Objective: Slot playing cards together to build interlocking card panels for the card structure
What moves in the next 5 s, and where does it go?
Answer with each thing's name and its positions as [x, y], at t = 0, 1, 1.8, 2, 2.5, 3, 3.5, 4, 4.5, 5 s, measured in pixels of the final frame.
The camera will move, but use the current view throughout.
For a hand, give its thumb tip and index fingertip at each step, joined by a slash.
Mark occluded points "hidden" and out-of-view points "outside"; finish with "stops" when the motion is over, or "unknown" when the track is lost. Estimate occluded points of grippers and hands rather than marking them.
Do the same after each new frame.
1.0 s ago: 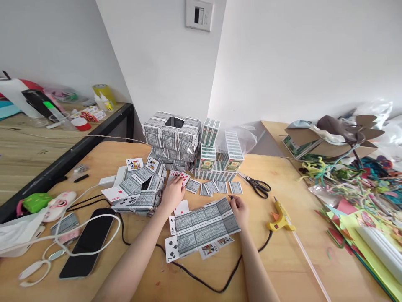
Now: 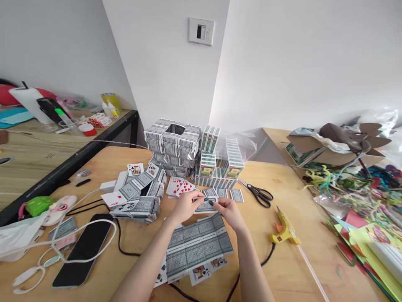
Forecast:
interlocked playing card panel: [195, 247] [208, 233] [198, 227] [198, 227] [198, 227] [198, 227] [198, 227] [198, 242] [199, 247] [143, 191]
red hearts playing card with gray back: [205, 205] [235, 200] [216, 188] [211, 188] [207, 194] [207, 193] [205, 196] [209, 197] [213, 194] [214, 190]
red hearts playing card: [184, 188] [184, 188] [187, 189] [184, 189] [193, 192] [193, 191] [196, 194] [208, 196] [213, 195] [218, 194]
left hand: [204, 198]/[208, 200] [184, 205]/[184, 212] [187, 192]/[184, 185] [184, 189]/[182, 185] [192, 194]/[193, 192] [193, 193]/[193, 190] [194, 195]/[192, 194] [203, 221]/[200, 210] [196, 217]/[197, 221] [118, 181]/[116, 179]
right hand: [213, 204]/[218, 211] [240, 208]/[239, 214] [223, 193]/[223, 196] [218, 193]/[220, 199] [213, 194]/[213, 198] [213, 194]/[211, 199] [210, 199]/[208, 196] [216, 194]/[217, 196] [220, 193]/[222, 196] [221, 193]/[224, 196]

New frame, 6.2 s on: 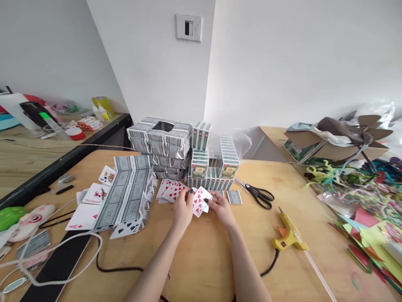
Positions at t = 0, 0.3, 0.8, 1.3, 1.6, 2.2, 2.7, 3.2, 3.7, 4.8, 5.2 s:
red hearts playing card: [202, 205] [202, 202] [205, 203] [204, 201] [203, 201] [197, 203] [195, 202] [192, 204] [192, 203] [196, 201] [197, 201]
left hand: [191, 195]/[192, 191] [195, 197]/[194, 197] [195, 198]/[196, 200] [197, 200]/[197, 202] [197, 202]/[197, 204] [194, 205]/[192, 207] [196, 203]/[190, 207] [194, 201]/[188, 210] [192, 200]/[187, 208] [194, 201]/[190, 207] [195, 201]/[192, 204]
right hand: [208, 200]/[208, 195] [208, 196]/[209, 198] [212, 196]/[212, 200] [212, 194]/[211, 197] [211, 195]/[211, 198] [207, 201]/[206, 201] [207, 200]/[207, 204] [205, 203]/[205, 207] [203, 205]/[203, 203] [204, 203]/[209, 208] [205, 201]/[210, 209]

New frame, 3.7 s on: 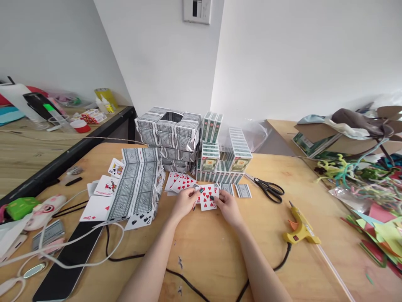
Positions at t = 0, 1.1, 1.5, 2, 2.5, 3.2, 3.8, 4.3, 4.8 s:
red hearts playing card: [201, 195] [205, 194] [205, 193] [206, 194] [206, 194] [209, 193] [210, 194] stops
left hand: [201, 192]/[196, 201] [203, 194]/[199, 199] [204, 194]/[200, 197] [204, 193]/[200, 198] [203, 193]/[201, 197] [201, 193]/[203, 197] [202, 196]/[204, 197] [208, 196]/[207, 199] [208, 196]/[205, 200]
right hand: [213, 198]/[212, 196] [214, 196]/[218, 201] [215, 194]/[219, 201] [214, 194]/[219, 201] [214, 195]/[216, 200] [217, 193]/[216, 194] [217, 195]/[216, 196] [216, 195]/[218, 199] [216, 196]/[220, 200]

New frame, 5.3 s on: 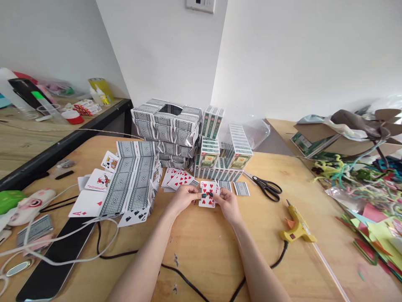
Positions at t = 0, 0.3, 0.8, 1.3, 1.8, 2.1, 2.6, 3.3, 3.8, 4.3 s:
right hand: [214, 194]/[216, 198] [214, 195]/[214, 195] [211, 198]/[215, 200] [210, 201]/[210, 201] [210, 199]/[210, 200] [209, 198]/[207, 197] [213, 195]/[210, 191] [213, 192]/[207, 187] [216, 193]/[213, 196] [215, 192]/[213, 189]

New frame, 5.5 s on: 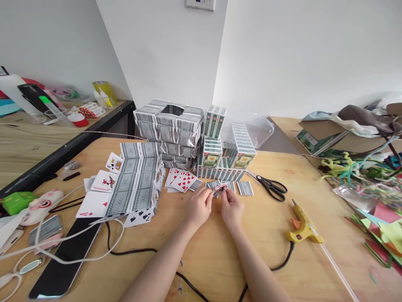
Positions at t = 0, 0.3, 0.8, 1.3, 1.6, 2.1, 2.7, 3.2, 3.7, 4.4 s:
red hearts playing card with gray back: [218, 190] [218, 190] [214, 188] [217, 191] [217, 193] [215, 188] [212, 188] [211, 187] [210, 188] [213, 191]
left hand: [212, 194]/[214, 197] [210, 194]/[214, 196] [206, 192]/[209, 195] [208, 195]/[210, 199] [211, 197]/[214, 200] [208, 194]/[210, 197] [207, 194]/[208, 196] [206, 193]/[208, 195] [206, 191]/[206, 195] [210, 193]/[209, 201]
right hand: [224, 191]/[221, 198] [224, 191]/[220, 198] [222, 192]/[220, 186] [223, 191]/[220, 191] [224, 191]/[222, 194] [220, 193]/[216, 198] [218, 194]/[212, 191] [218, 195]/[214, 190] [221, 192]/[216, 189] [220, 192]/[216, 196]

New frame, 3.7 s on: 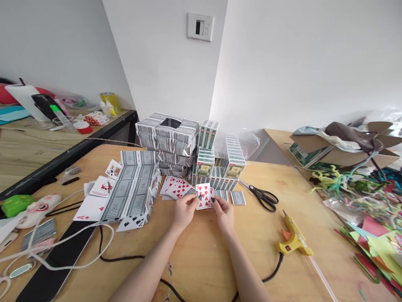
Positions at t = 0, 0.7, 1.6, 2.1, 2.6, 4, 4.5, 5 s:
red hearts playing card with gray back: [203, 196] [207, 199] [196, 209] [197, 209] [204, 198] [206, 206] stops
red hearts playing card: [205, 196] [207, 199] [197, 208] [198, 207] [204, 198] [206, 206] stops
left hand: [200, 199]/[200, 203] [203, 201]/[202, 209] [203, 201]/[201, 197] [201, 197]/[201, 198] [198, 195]/[199, 188] [201, 199]/[202, 192] [202, 199]/[204, 194] [201, 199]/[204, 198]
right hand: [214, 201]/[209, 197] [213, 200]/[209, 204] [201, 207]/[202, 215] [200, 208]/[199, 214] [211, 201]/[210, 198] stops

